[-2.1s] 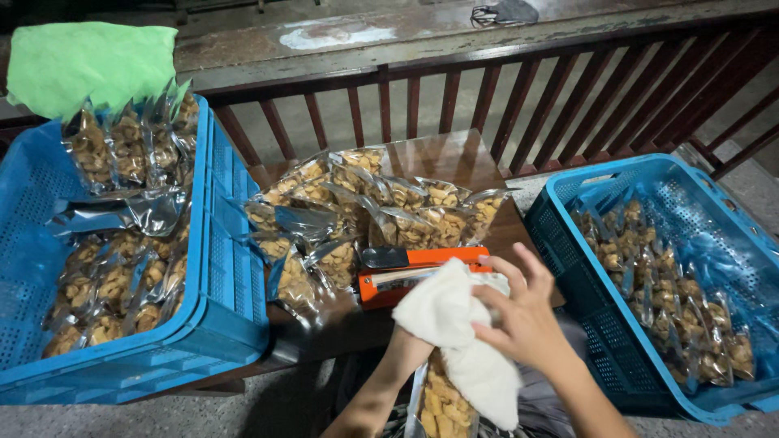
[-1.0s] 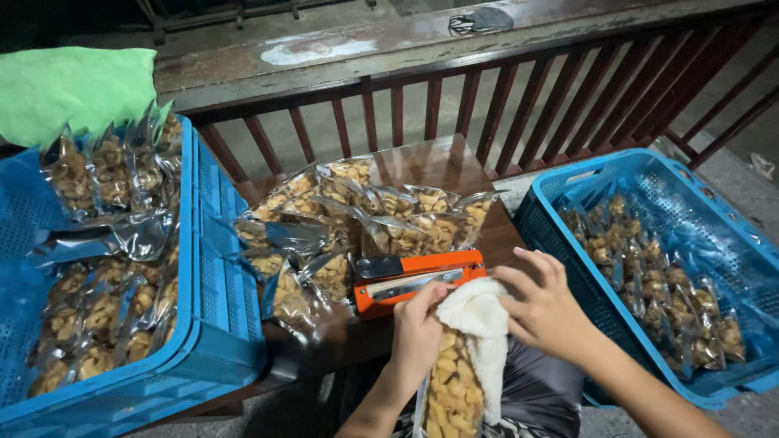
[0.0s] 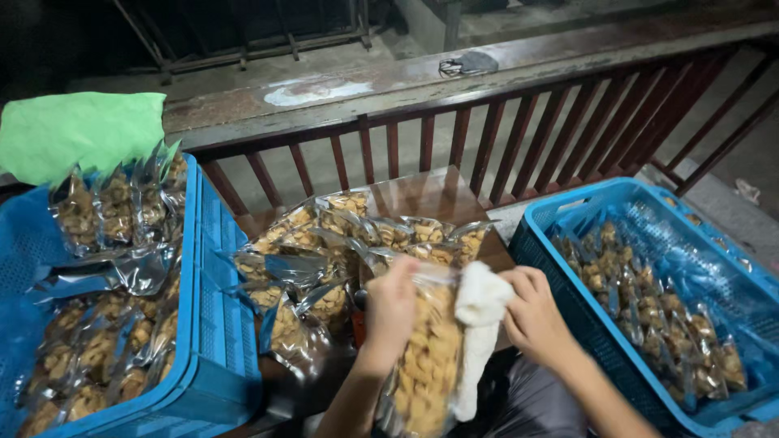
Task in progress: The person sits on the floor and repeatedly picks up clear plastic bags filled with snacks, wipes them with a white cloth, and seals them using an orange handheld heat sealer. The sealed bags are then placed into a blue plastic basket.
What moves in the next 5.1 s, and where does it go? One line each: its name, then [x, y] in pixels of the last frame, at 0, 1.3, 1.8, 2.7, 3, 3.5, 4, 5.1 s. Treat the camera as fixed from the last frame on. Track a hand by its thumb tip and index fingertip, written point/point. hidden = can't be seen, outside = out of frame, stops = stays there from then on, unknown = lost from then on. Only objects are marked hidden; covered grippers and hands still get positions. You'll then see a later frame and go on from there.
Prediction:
white cloth: [480, 319] [456, 308] [439, 329] [293, 308] [152, 320] [196, 332] stops
orange heat sealer: [362, 314] [362, 314] [362, 314] [362, 314] [362, 314] [362, 314] [433, 295] [425, 300]
clear snack bag: [424, 350] [410, 254] [403, 284] [110, 424] [183, 411] [390, 355] [440, 348] [438, 344]
left hand: [409, 262]/[418, 261] [405, 279]/[407, 257] [377, 278]/[378, 261] outside/[96, 381] outside/[153, 386] [353, 313]/[351, 304] [379, 287]/[375, 278] [369, 302]/[365, 297]
right hand: [501, 310]/[496, 288] [441, 340]/[457, 300] [443, 373]/[437, 350] [185, 356]/[176, 333] [140, 356]/[111, 330] [406, 360]/[405, 322] [447, 340]/[435, 333] [442, 334]/[434, 328]

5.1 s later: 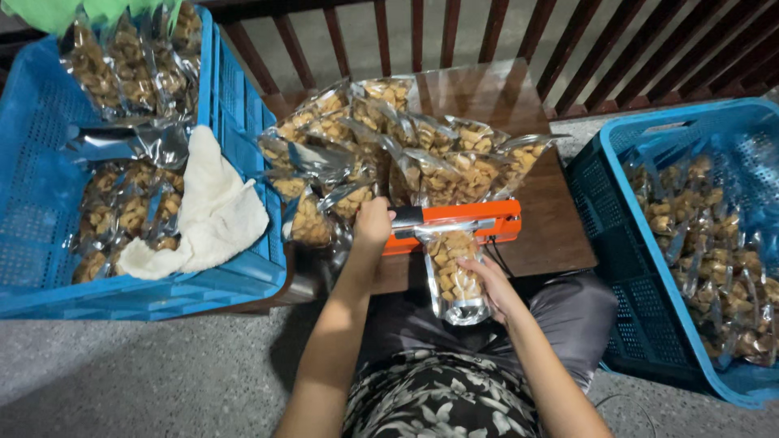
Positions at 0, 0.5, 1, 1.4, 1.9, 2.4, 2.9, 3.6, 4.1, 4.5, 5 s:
clear snack bag: [456, 270] [457, 273] [457, 272] [456, 273] [457, 273] [456, 275] [456, 276] [459, 277] [490, 298] [554, 312] [635, 318]
left hand: [391, 213]/[387, 207] [394, 215]/[382, 217] [398, 211]/[385, 216] [393, 219]/[381, 224] [394, 218]/[381, 224] [395, 216]/[382, 222] [397, 212]/[384, 219] [394, 214]/[381, 217] [427, 228]/[424, 211] [518, 278]/[511, 250] [609, 340]/[618, 290]
right hand: [462, 262]/[455, 253] [463, 262]/[455, 254] [463, 261]/[453, 257] [463, 261]/[454, 256] [463, 260]/[454, 257] [462, 264]/[452, 257] [463, 264]/[453, 261] [466, 266]/[455, 257] [503, 296]/[489, 277] [570, 318]/[557, 289] [720, 346]/[682, 310]

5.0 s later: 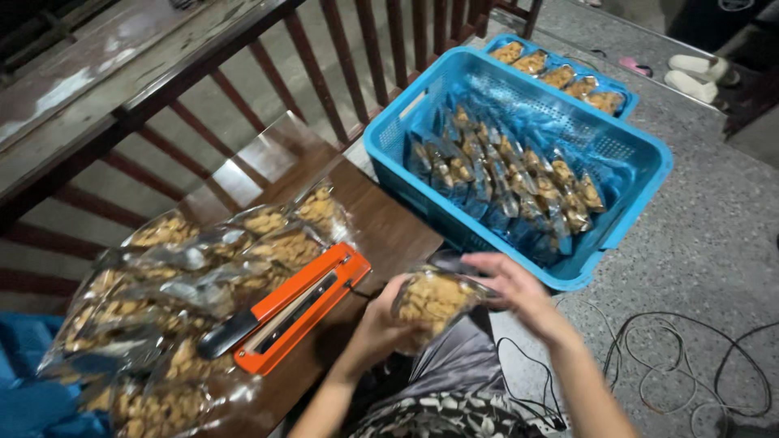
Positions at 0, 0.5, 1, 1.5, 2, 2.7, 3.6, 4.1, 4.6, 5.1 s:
orange heat sealer: [292, 308] [292, 308] [292, 308] [292, 308] [292, 308] [292, 308] [292, 308] [293, 299] [295, 300] [304, 293]
clear snack bag: [435, 301] [485, 184] [459, 165] [448, 179] [448, 179] hidden hidden hidden hidden hidden
clear snack bag: [140, 411] hidden hidden hidden [163, 418] [121, 428] outside [279, 375] [289, 365] [290, 362]
left hand: [431, 331]/[419, 282] [466, 170]/[457, 132] [395, 229]/[395, 214] [364, 254]/[365, 239] [216, 395]/[184, 381] [134, 419]/[93, 423] [159, 414]/[141, 408] [221, 343]/[220, 334] [218, 344]/[215, 337] [225, 333]/[228, 330]
right hand: [497, 281]/[473, 261] [497, 191]/[508, 166] [462, 201]/[471, 184] [465, 185]/[471, 177] [329, 324]/[328, 318] [284, 350]/[280, 342] [270, 422]/[266, 358] [288, 345]/[298, 329] [293, 339]/[306, 319] [297, 337]/[308, 317]

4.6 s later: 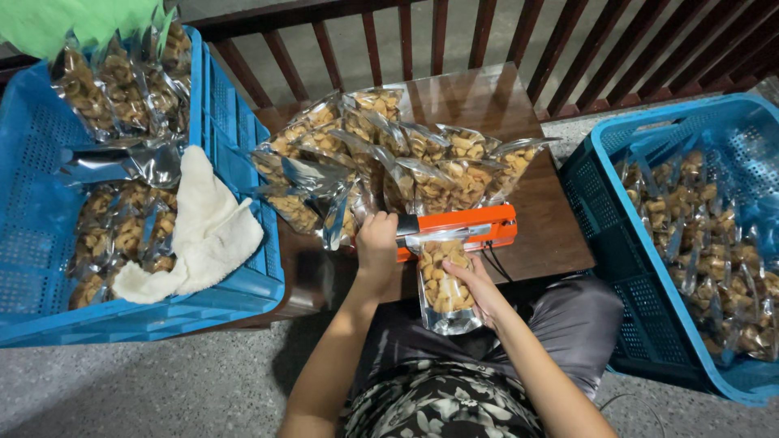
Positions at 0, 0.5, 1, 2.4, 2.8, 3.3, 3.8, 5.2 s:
clear snack bag: [447, 282] [447, 280] [447, 282] [465, 297] [554, 308] outside [711, 279] hidden
left hand: [394, 226]/[396, 219] [393, 220]/[396, 219] [391, 221]/[395, 220] [405, 236]/[410, 221] [536, 298]/[527, 274] outside [717, 261]/[704, 259] [543, 139]/[556, 134]
right hand: [446, 263]/[452, 253] [448, 263]/[454, 252] [447, 263]/[453, 253] [472, 283]/[467, 268] [584, 305]/[576, 286] [776, 306]/outside [706, 301]/[731, 271] [576, 213]/[599, 185]

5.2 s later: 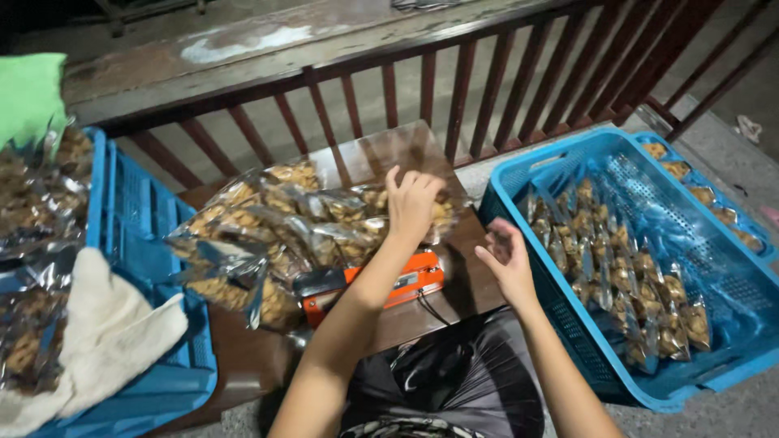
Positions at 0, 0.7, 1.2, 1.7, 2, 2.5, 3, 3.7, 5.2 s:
clear snack bag: [436, 214] [396, 340] [388, 331] [383, 331] [385, 331] [382, 332] [383, 331] [383, 331] [408, 340]
left hand: [431, 190]/[441, 184] [335, 271]/[332, 262] [307, 292]/[313, 278] [309, 286]/[313, 283] [310, 286]/[314, 284] [312, 286]/[315, 283] [313, 284]/[316, 283] [312, 286]/[315, 283] [326, 315]/[318, 294]
right hand: [476, 249]/[493, 220] [391, 343]/[386, 331] [379, 324]/[377, 324] [373, 322]/[372, 323] [375, 323]/[375, 323] [373, 324]/[373, 324] [372, 324]/[373, 323] [375, 326]/[373, 324] [408, 342]/[402, 337]

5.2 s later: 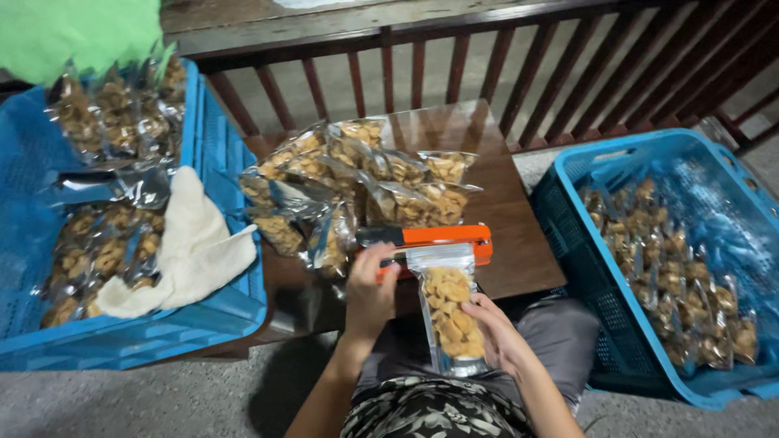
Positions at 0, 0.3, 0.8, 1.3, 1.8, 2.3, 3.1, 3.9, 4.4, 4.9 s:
clear snack bag: [452, 310] [498, 313] [729, 307] [709, 332] [653, 312] [659, 315] hidden hidden hidden hidden
clear snack bag: [331, 243] [331, 243] [331, 243] [331, 243] [331, 243] [331, 243] [328, 246] [382, 303] [432, 303] [434, 301]
left hand: [394, 265]/[389, 245] [486, 304]/[471, 273] [682, 321]/[699, 267] [702, 331]/[697, 323] [631, 294]/[613, 294] [671, 306]/[673, 313] [392, 214]/[390, 196] [333, 240]/[342, 234] [380, 244]/[380, 229] [376, 242]/[379, 243]
right hand: [465, 304]/[457, 301] [515, 321]/[515, 303] [770, 349]/outside [718, 342]/[738, 326] [651, 322]/[655, 313] [649, 325]/[659, 314] [534, 245]/[535, 232] [380, 312]/[386, 264] [434, 283]/[425, 289] [439, 278]/[431, 288]

